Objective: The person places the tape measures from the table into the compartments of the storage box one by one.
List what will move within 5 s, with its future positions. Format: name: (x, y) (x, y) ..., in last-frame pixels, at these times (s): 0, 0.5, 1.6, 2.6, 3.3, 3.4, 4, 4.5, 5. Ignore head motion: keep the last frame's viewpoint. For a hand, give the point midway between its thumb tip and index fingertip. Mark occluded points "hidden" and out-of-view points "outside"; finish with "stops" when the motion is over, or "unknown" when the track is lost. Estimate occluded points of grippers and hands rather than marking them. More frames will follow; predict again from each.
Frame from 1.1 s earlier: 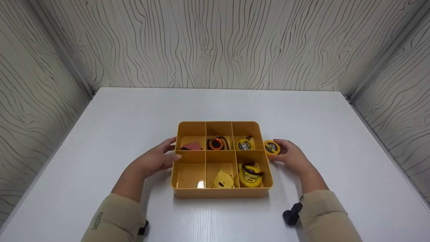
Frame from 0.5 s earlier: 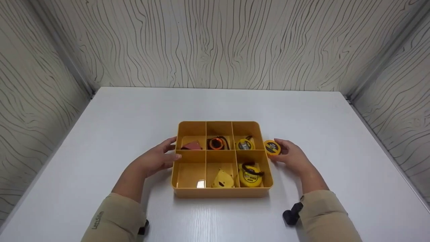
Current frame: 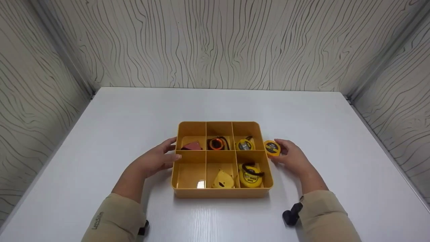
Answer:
yellow tape measure with black label: (272, 148) (273, 146) (270, 129) (227, 141) (200, 155) (198, 156) (191, 162) (191, 165) (189, 179)
right hand: (277, 154) (277, 152) (276, 136) (233, 147) (207, 161) (205, 162) (197, 167) stops

